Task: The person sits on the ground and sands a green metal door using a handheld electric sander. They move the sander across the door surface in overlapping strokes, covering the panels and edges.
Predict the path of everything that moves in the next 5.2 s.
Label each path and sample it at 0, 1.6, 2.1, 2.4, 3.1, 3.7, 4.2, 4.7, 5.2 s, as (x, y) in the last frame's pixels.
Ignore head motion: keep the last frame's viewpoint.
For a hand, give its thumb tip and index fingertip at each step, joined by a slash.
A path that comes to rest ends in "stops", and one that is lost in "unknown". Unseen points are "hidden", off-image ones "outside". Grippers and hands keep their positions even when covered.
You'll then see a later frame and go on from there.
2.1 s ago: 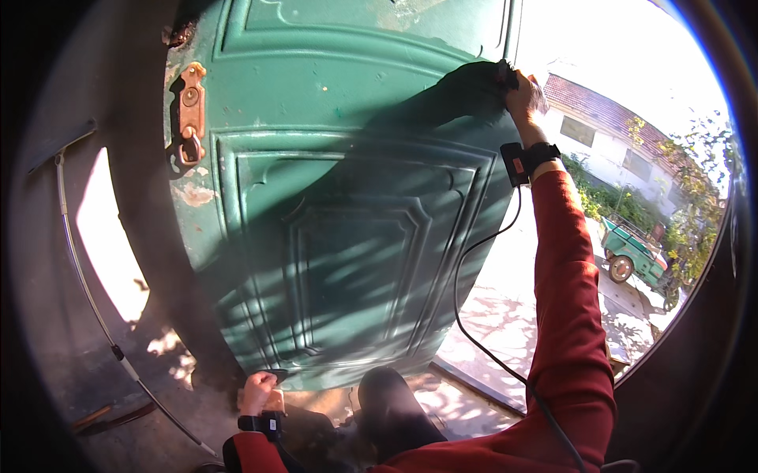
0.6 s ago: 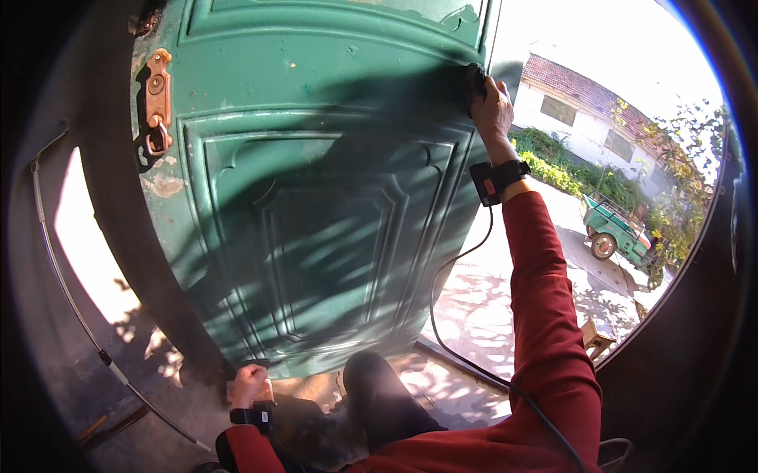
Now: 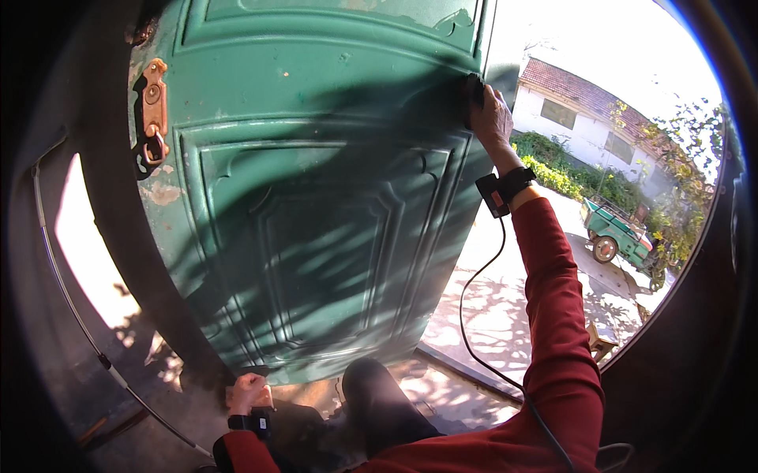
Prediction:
dark bunched scrubbing cloth: (475, 92) (500, 57) (505, 74) (496, 109) (510, 89) (364, 114) (485, 162) (450, 133) (419, 132)
left hand: (262, 379)/(263, 381) (269, 382)/(268, 386) (269, 384)/(266, 388) (271, 382)/(269, 385) (272, 390)/(271, 391) stops
right hand: (475, 101)/(481, 89) (497, 63)/(503, 59) (502, 79)/(510, 73) (497, 117)/(502, 107) (511, 84)/(517, 80) (373, 137)/(374, 119) (485, 161)/(490, 158) (449, 147)/(453, 136) (428, 148)/(424, 135)

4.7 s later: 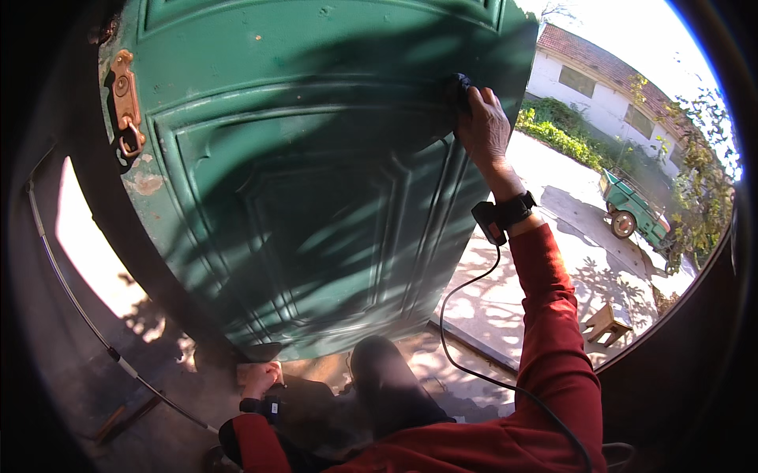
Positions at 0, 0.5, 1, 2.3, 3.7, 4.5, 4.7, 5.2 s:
dark bunched scrubbing cloth: (462, 92) (424, 91) (405, 85) (215, 94) (207, 85) (176, 197) (159, 107) (171, 103)
right hand: (462, 108)/(466, 95) (436, 109)/(430, 94) (423, 95)/(413, 82) (231, 91)/(223, 86) (228, 81)/(212, 72) (189, 188)/(178, 183) (178, 109)/(165, 102) (192, 96)/(173, 90)

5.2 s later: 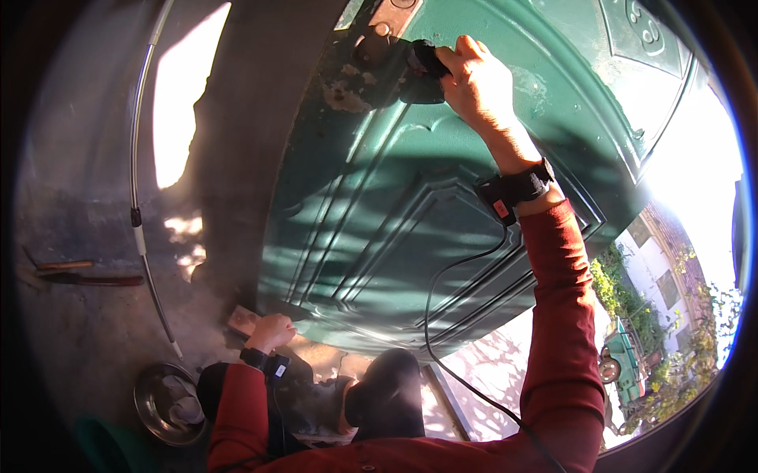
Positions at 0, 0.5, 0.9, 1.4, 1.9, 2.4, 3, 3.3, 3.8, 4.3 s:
dark bunched scrubbing cloth: (429, 60) (478, 87) (411, 72) (326, 184) (304, 185) (287, 155) (285, 148) (273, 252) (318, 185) (352, 145)
right hand: (452, 74)/(440, 53) (494, 107)/(486, 82) (430, 81)/(423, 63) (346, 190)/(342, 182) (324, 198)/(318, 189) (302, 163)/(299, 154) (297, 158)/(294, 148) (291, 258)/(286, 256) (335, 196)/(326, 178) (370, 156)/(359, 135)

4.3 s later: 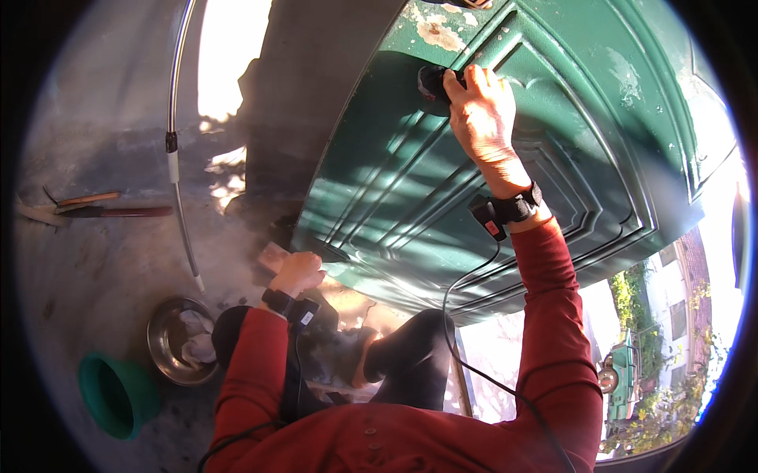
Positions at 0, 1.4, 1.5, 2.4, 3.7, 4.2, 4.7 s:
dark bunched scrubbing cloth: (437, 84) (413, 160) (414, 162) (484, 91) (456, 162) (454, 174) (562, 147)
right hand: (455, 100)/(447, 75) (427, 175)/(422, 165) (426, 172)/(420, 160) (489, 102)/(497, 94) (479, 171)/(477, 170) (470, 186)/(471, 183) (576, 160)/(574, 142)

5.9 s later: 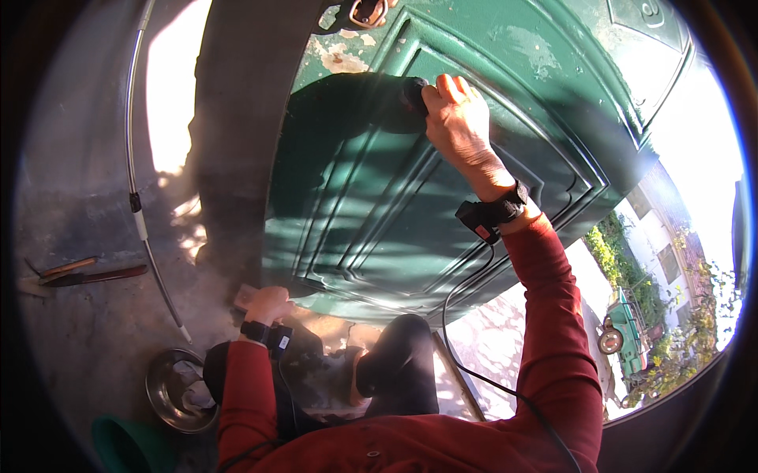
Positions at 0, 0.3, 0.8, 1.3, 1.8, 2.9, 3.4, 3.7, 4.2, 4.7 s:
dark bunched scrubbing cloth: (417, 96) (410, 83) (432, 54) (414, 58) (375, 128) (459, 47) (487, 78) (506, 136) (537, 143) (480, 92)
left hand: (292, 304)/(282, 305) (292, 305)/(283, 307) (293, 305)/(283, 308) (292, 305)/(282, 307) (290, 308)/(281, 307) (291, 305)/(282, 307) (287, 308)/(278, 309) (286, 307)/(277, 305) (248, 336)/(243, 331) (261, 331)/(252, 328)
right hand: (431, 111)/(431, 101) (421, 101)/(422, 85) (448, 61)/(441, 53) (429, 62)/(426, 59) (395, 140)/(391, 133) (474, 55)/(467, 42) (500, 93)/(498, 76) (513, 154)/(515, 137) (547, 161)/(549, 143) (488, 101)/(492, 97)

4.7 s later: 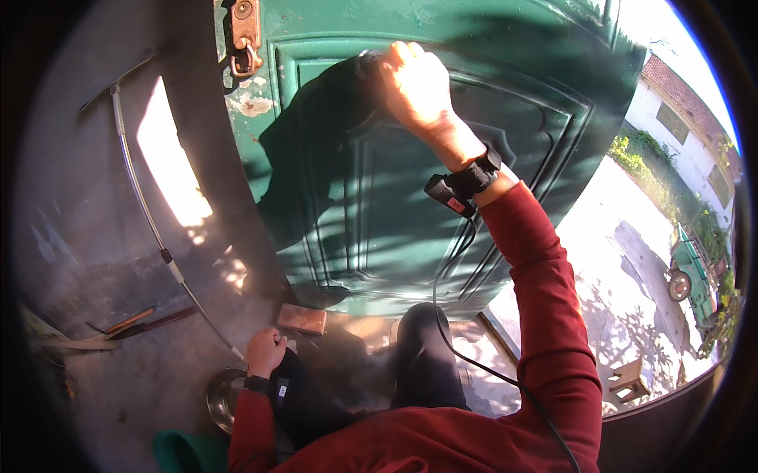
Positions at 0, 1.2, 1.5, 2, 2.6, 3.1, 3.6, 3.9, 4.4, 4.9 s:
dark bunched scrubbing cloth: (372, 70) (306, 66) (424, 75) (468, 85) (314, 69) (396, 57) (289, 55) (459, 60) (480, 88) (572, 120)
right hand: (386, 74)/(387, 69) (317, 67)/(322, 64) (443, 84)/(438, 72) (480, 101)/(480, 86) (324, 70)/(331, 64) (413, 74)/(410, 59) (301, 58)/(304, 53) (471, 78)/(473, 63) (493, 107)/(493, 94) (574, 130)/(582, 126)

